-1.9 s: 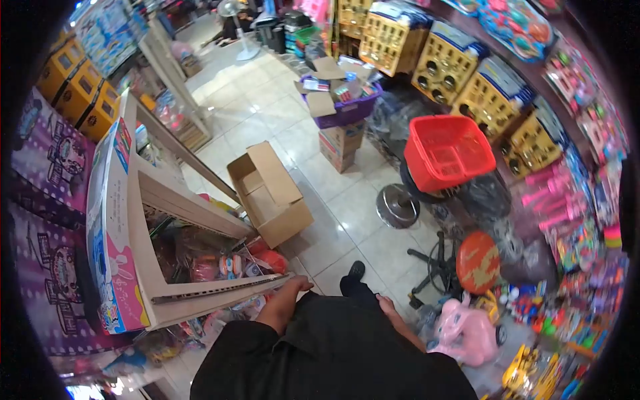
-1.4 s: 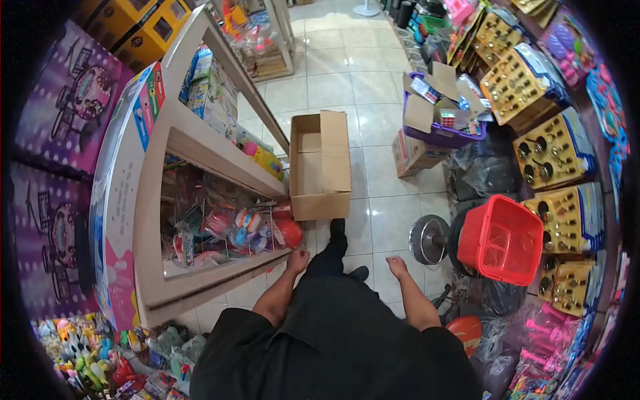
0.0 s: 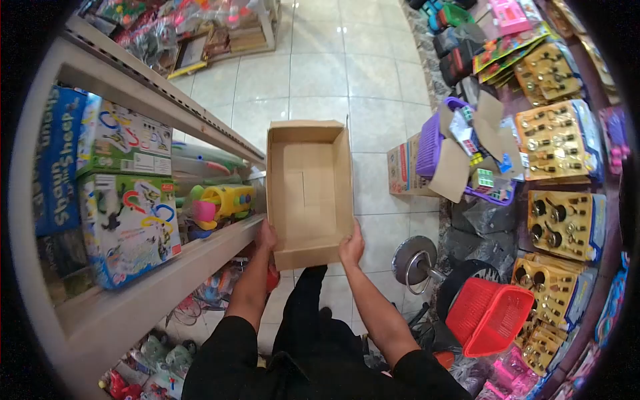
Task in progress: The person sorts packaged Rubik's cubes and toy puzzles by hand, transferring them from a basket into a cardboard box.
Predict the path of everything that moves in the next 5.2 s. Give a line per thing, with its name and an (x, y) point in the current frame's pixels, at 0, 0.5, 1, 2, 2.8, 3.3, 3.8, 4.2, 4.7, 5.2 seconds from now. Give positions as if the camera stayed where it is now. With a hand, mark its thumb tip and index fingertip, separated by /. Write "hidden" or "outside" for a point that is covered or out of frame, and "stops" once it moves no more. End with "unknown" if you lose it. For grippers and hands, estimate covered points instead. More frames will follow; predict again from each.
large open cardboard box: (310, 192) (333, 238) (341, 297) (342, 364) (432, 390) (440, 388) (433, 374) (441, 373) stops
left hand: (273, 226)/(271, 222) (284, 305)/(280, 298) (279, 367)/(277, 357) (284, 382)/(294, 372) outside outside/(448, 398) (461, 369)/(472, 365) (464, 360)/(474, 357) (464, 374)/(473, 366) (399, 365)/(402, 354)
right hand: (350, 237)/(356, 218) (411, 307)/(411, 299) (399, 365)/(405, 358) outside outside outside outside outside outside (364, 387)/(363, 385)

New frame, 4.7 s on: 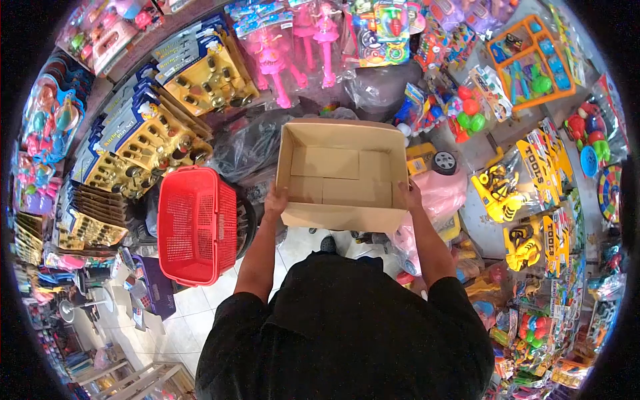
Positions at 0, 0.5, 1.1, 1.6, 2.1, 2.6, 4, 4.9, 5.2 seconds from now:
red plastic basket: (197, 226) (197, 226) (197, 226) (197, 226) (197, 226) (196, 225) (202, 346) (217, 374) (219, 370)
left hand: (285, 189)/(274, 176) (318, 264)/(309, 261) (318, 316)/(314, 315) (277, 313)/(278, 312) (190, 295)/(197, 290) (181, 271)/(181, 274) (238, 375)/(236, 377) (248, 388)/(258, 392) (247, 384)/(248, 386)
right hand: (400, 181)/(403, 177) (385, 263)/(387, 260) (382, 292)/(383, 294) (331, 285)/(334, 285) (260, 258)/(265, 254) (209, 180)/(215, 169) (172, 319)/(167, 309) (218, 363)/(212, 361) (217, 358)/(211, 355)

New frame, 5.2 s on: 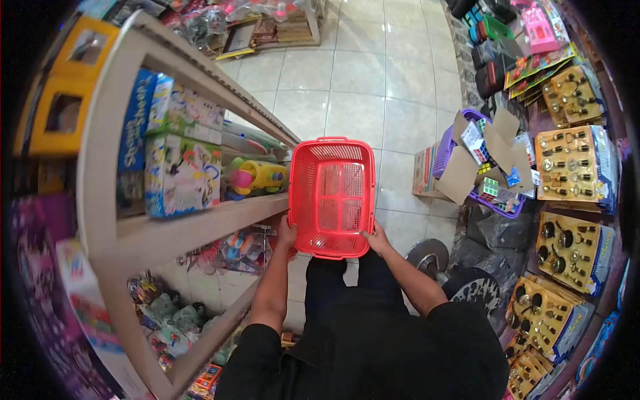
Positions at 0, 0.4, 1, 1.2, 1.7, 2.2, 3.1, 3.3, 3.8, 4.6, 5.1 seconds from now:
red plastic basket: (332, 198) (324, 173) (330, 170) (334, 169) (338, 169) (338, 169) (338, 169) (338, 169) (338, 169) (338, 169) hidden
purple basket of packaged puzzles: (480, 166) (480, 166) (480, 166) (480, 166) (480, 166) (480, 166) (486, 167) (488, 166) (500, 180) (499, 291) (488, 330)
small brown carton with open flaps: (484, 155) (484, 155) (484, 155) (484, 155) (484, 155) (484, 155) (491, 154) (492, 153) (506, 164) (515, 283) (504, 327)
small blue plastic packet: (513, 177) (513, 177) (513, 177) (513, 177) (513, 177) (513, 177) (512, 177) (513, 176) (523, 194) (498, 310) (482, 345)
clear pack with red and green cube: (491, 188) (491, 188) (491, 188) (491, 188) (491, 188) (491, 188) (496, 192) (497, 192) (503, 206) (496, 290) (493, 324)
left hand: (296, 223)/(289, 215) (292, 196)/(287, 191) (300, 187)/(295, 182) (305, 185)/(298, 179) (337, 238)/(333, 230) (350, 234)/(344, 231) (474, 127)/(461, 133) (475, 131)/(464, 136) (488, 136)/(476, 136) (533, 243)/(527, 237) (530, 301)/(526, 294)
right hand: (360, 231)/(365, 214) (348, 200)/(352, 188) (356, 200)/(359, 190) (356, 197)/(363, 190) (380, 241)/(382, 242) (411, 258)/(411, 258) (539, 190)/(526, 189) (538, 186)/(525, 180) (548, 213)/(536, 202) (486, 353)/(486, 341) (454, 381)/(458, 371)

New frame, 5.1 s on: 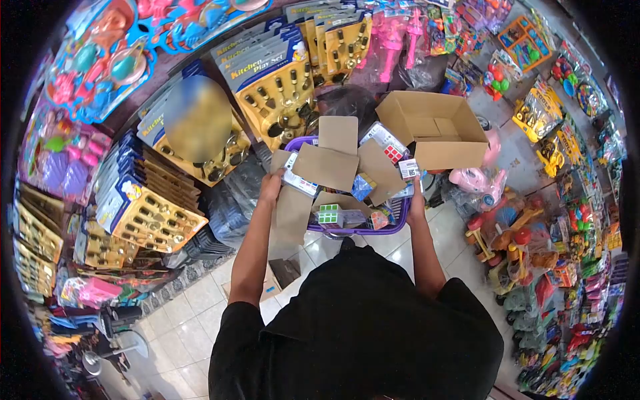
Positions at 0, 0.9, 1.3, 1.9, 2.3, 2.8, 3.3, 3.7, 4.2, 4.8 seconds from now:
purple basket of packaged puzzles: (345, 188) (333, 167) stops
small brown carton with open flaps: (328, 175) (324, 152) (330, 156) (329, 162) stops
blue Magic pack with green cube: hidden hidden hidden (349, 136) (318, 133) (312, 136) (328, 140) (321, 137) (301, 134) (334, 143)
small blue plastic packet: (363, 186) (358, 170) (358, 170) (358, 170) (358, 170) (363, 153) (330, 150) (322, 146) (301, 141) (328, 154)
clear pack with red and green cube: (337, 215) (331, 193) (331, 193) (331, 193) (331, 193) (331, 193) (331, 193) (331, 193) (338, 172) (348, 147)
left hand: (282, 171)/(282, 173) (278, 151)/(273, 136) (304, 152)/(308, 145) (309, 136)/(305, 114) (307, 140)/(308, 130) (306, 142)/(304, 133) (314, 147)/(323, 136) (301, 141)/(311, 132) (280, 137)/(292, 126) (328, 161)/(331, 142)
right hand: (419, 178)/(405, 175) (405, 182)/(424, 183) (334, 168)/(344, 153) (358, 148)/(356, 148) (359, 149)/(366, 142) (363, 155)/(369, 147) (335, 150)/(339, 138) (342, 164)/(350, 141) (356, 165)/(356, 167) (379, 132)/(388, 122)

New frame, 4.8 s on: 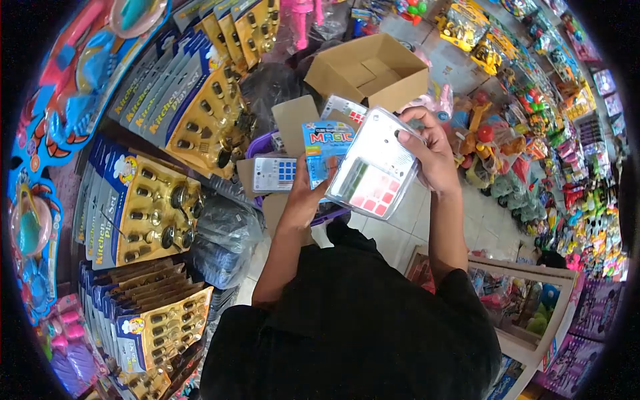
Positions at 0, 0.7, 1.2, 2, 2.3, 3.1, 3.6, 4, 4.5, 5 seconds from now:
blue Magic pack with green cube: (326, 153) (437, 165) (471, 172) (458, 91) (436, 77) (395, 56) (402, 81) (398, 82) (401, 83) (393, 76)
clear pack with red and green cube: (376, 165) (494, 170) (490, 192) (480, 104) (460, 85) (405, 49) (397, 64) (397, 59) (392, 58) (381, 77)
left hand: (334, 177)/(319, 151) (451, 179)/(439, 159) (479, 190)/(467, 164) (469, 99)/(455, 82) (448, 81)/(429, 71) (400, 46)/(396, 54) (391, 68)/(395, 72) (388, 71)/(391, 75) (392, 79)/(389, 84) (365, 78)/(369, 83)
right hand: (402, 134)/(404, 117) (500, 183)/(514, 152) (500, 200)/(485, 193) (491, 108)/(473, 106) (473, 86)/(454, 88) (411, 44)/(403, 52) (399, 58)/(397, 66) (399, 54)/(395, 61) (394, 53)/(391, 58) (387, 75)/(384, 76)

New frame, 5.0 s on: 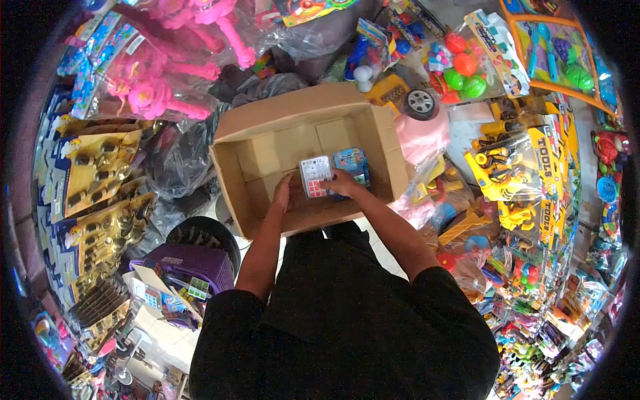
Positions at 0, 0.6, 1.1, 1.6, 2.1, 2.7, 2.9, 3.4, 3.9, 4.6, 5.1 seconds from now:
blue Magic pack with blue and white cube: (173, 303) (173, 303) (173, 303) (173, 303) (173, 303) (173, 303) (173, 303) (173, 303) (173, 303) (179, 336) (179, 333)
left hand: (291, 174)/(299, 175) (326, 199)/(315, 181) (321, 199)/(315, 182) (320, 203)/(316, 187) (329, 214)/(324, 203) (301, 288)/(296, 282) (294, 296)/(289, 291) (248, 330)/(250, 323) (194, 340)/(186, 337) (169, 374)/(169, 371) (187, 372)/(170, 355)
right hand: (320, 186)/(324, 176) (334, 193)/(341, 180) (341, 182)/(346, 174) (355, 201)/(357, 199) (345, 259)/(348, 253) (327, 288)/(325, 280) (321, 289)/(321, 279) (258, 335)/(254, 327) (195, 344)/(186, 340) (187, 360)/(173, 350) (179, 357)/(179, 353)

